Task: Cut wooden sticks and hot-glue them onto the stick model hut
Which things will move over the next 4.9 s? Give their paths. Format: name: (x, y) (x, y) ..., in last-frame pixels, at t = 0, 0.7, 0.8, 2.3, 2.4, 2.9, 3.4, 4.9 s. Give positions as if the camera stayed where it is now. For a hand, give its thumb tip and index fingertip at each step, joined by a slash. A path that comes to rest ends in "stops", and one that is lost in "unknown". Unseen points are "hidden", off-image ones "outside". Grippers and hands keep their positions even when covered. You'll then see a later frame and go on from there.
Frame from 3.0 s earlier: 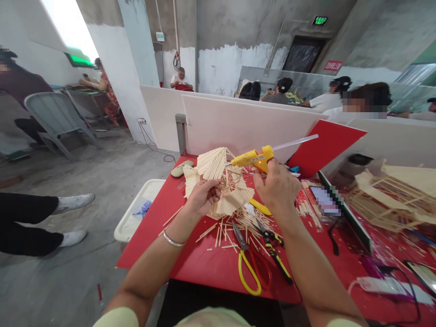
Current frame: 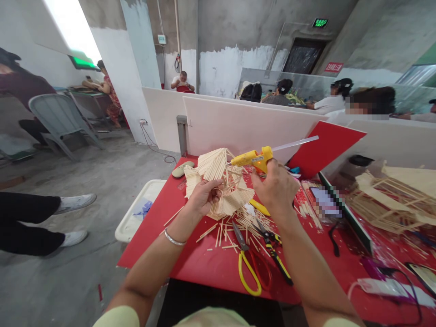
yellow hot glue gun: (259, 158) (255, 167) (255, 167) (305, 223) (308, 231) (315, 247) (316, 251) (316, 251)
left hand: (224, 180)/(223, 182) (223, 180)/(222, 183) (223, 180)/(223, 183) (248, 226)/(243, 242) (259, 235)/(253, 249) (290, 256)/(282, 270) (285, 266)/(275, 276) (198, 236)/(200, 238)
right hand: (256, 169)/(267, 162) (254, 178)/(263, 169) (254, 178)/(263, 169) (303, 234)/(307, 235) (311, 246)/(313, 245) (324, 258)/(327, 258) (302, 259)/(294, 253) (230, 242)/(227, 243)

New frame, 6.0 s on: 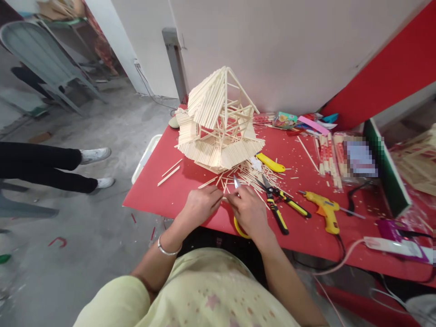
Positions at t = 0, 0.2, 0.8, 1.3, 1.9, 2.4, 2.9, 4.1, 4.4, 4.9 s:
short wooden stick: hidden (224, 196) (218, 185) (223, 161) (220, 122) hidden hidden hidden hidden hidden
short wooden stick: hidden hidden hidden hidden hidden hidden (223, 185) (218, 118) stops
left hand: (222, 199)/(220, 202) (221, 193)/(221, 189) (213, 181)/(216, 185) (223, 166)/(224, 170) (219, 126)/(219, 132) (205, 195)/(205, 199) (217, 188)/(220, 189) (219, 121)/(215, 132) (210, 119)/(215, 129) (211, 117)/(214, 125)
right hand: (228, 200)/(226, 199) (229, 199)/(229, 200) (226, 185)/(222, 183) (227, 152)/(224, 155) (225, 110)/(231, 107) (228, 186)/(228, 187) (223, 179)/(223, 173) (220, 108)/(227, 104) (217, 106)/(226, 102) (217, 105)/(224, 102)

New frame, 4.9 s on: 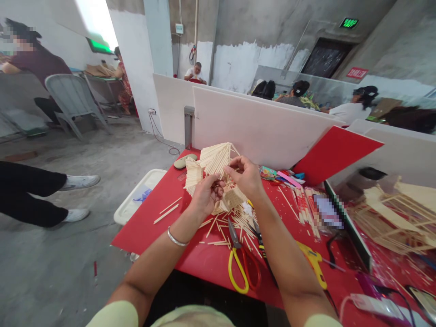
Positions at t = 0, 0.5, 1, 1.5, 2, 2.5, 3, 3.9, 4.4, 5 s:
yellow hot glue gun: (313, 259) (313, 259) (313, 259) (314, 256) (337, 247) (289, 178) (257, 164) (256, 164) (257, 164) (261, 163)
short wooden stick: (224, 174) (225, 174) (226, 200) (274, 233) (258, 214) (225, 187) (219, 180) stops
left hand: (222, 174)/(222, 178) (227, 176)/(222, 181) (227, 206)/(226, 207) (276, 243)/(270, 244) (262, 224)/(259, 227) (226, 195)/(224, 199) (218, 187)/(219, 195) (220, 187)/(221, 194) (220, 187)/(221, 195) (222, 185)/(221, 191)
right hand: (226, 167)/(230, 165) (225, 168)/(231, 165) (251, 202)/(251, 195) (318, 269)/(324, 264) (327, 258)/(327, 257) (272, 191)/(287, 191) (257, 176)/(267, 169) (256, 175)/(265, 170) (258, 176)/(266, 172) (261, 176)/(269, 170)

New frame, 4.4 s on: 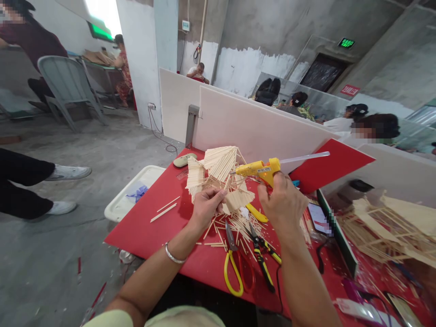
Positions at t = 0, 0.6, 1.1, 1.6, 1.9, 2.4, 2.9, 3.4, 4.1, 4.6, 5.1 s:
short wooden stick: (228, 183) (229, 181) (229, 179) (230, 176) stops
left hand: (226, 190)/(225, 197) (228, 188)/(226, 194) (230, 186)/(228, 192) (230, 182)/(226, 194) (229, 181)/(227, 192) (228, 178)/(229, 185) (228, 180)/(229, 185) (225, 183)/(227, 187) (225, 183)/(225, 189) (230, 181)/(227, 186) (227, 179)/(229, 184)

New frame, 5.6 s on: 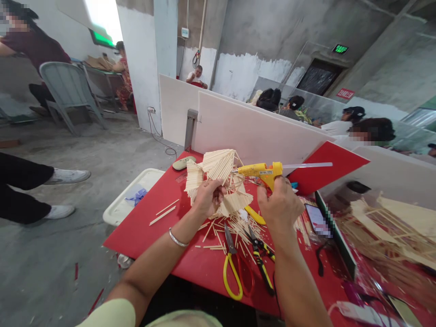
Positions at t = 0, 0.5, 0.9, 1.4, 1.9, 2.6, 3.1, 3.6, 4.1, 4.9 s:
yellow hot glue gun: (267, 172) (267, 186) (263, 185) (261, 183) (261, 182) (262, 181) (261, 181) (262, 178) (257, 174) (262, 166)
left hand: (224, 179)/(227, 185) (228, 178)/(229, 183) (232, 178)/(229, 181) (232, 177)/(229, 181) (233, 177)/(230, 181) (233, 177)/(229, 181) (232, 177)/(230, 181) (232, 179)/(230, 183) (230, 180)/(229, 182) (228, 182)/(227, 185)
right hand: (265, 184)/(273, 179) (256, 193)/(268, 196) (253, 192)/(265, 193) (250, 190)/(264, 190) (251, 190)/(264, 191) (253, 189)/(264, 189) (252, 189)/(264, 189) (251, 185)/(264, 186) (246, 181)/(257, 182) (251, 173)/(266, 173)

